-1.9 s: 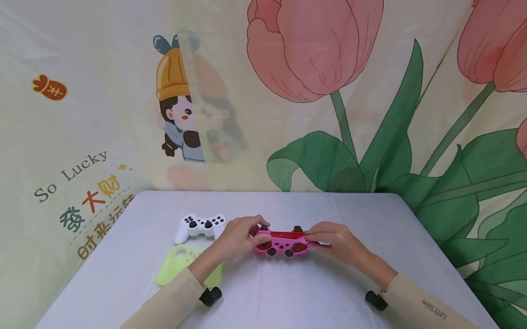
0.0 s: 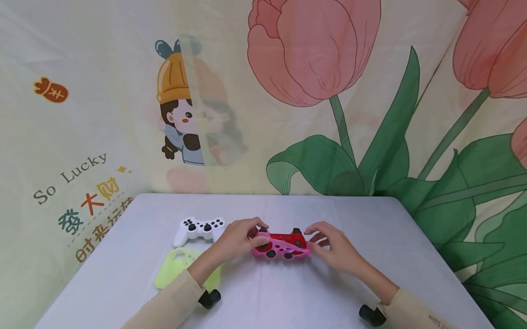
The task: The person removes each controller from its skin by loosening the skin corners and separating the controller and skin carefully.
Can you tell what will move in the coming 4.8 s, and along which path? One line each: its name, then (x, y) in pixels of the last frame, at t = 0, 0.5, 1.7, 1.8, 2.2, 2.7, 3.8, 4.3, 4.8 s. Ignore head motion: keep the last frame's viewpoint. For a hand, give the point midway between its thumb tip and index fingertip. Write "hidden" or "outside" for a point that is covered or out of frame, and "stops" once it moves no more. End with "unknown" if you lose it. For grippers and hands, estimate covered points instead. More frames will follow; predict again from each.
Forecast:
red game controller: (280, 240) (280, 241) (287, 251) (287, 252) (288, 258) (289, 262) stops
pink silicone controller skin: (280, 247) (280, 249) (285, 260) (285, 260) (286, 268) (286, 270) stops
left hand: (267, 236) (266, 238) (273, 249) (275, 250) (279, 259) (277, 268) (273, 258) stops
right hand: (305, 243) (288, 237) (296, 250) (296, 252) (299, 263) (300, 267) stops

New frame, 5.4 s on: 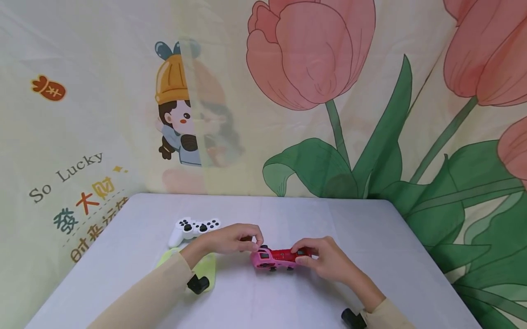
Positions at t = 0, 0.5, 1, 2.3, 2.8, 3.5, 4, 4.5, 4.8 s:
red game controller: (282, 256) (281, 250) (281, 246) (280, 241) stops
pink silicone controller skin: (279, 263) (279, 257) (280, 253) (279, 248) stops
left hand: (255, 251) (254, 245) (256, 240) (268, 239) (268, 240) (268, 239) (265, 236) (256, 238) (254, 240)
right hand: (291, 259) (290, 251) (288, 246) (287, 240) stops

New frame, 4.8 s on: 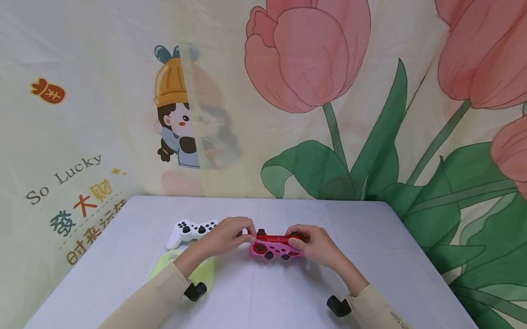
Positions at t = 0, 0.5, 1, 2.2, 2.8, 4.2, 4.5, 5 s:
left hand: (253, 242) (255, 244) (256, 239) (247, 249) (248, 251) (257, 239) (255, 239) (253, 246)

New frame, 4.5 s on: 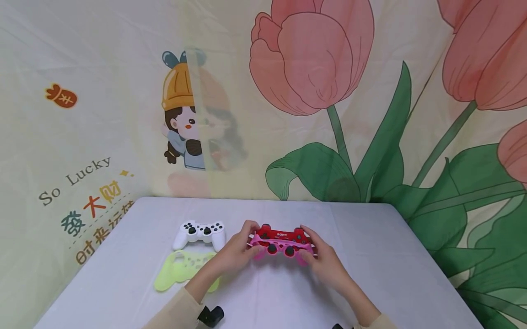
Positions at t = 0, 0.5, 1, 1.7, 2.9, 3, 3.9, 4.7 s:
red game controller: (282, 239) (278, 246) (276, 253) (270, 258) stops
pink silicone controller skin: (281, 246) (277, 254) (275, 261) (270, 266) stops
left hand: (260, 240) (258, 247) (254, 255) (249, 259) stops
right hand: (297, 240) (294, 248) (292, 255) (287, 258) (284, 266) (284, 268) (284, 271) (283, 274)

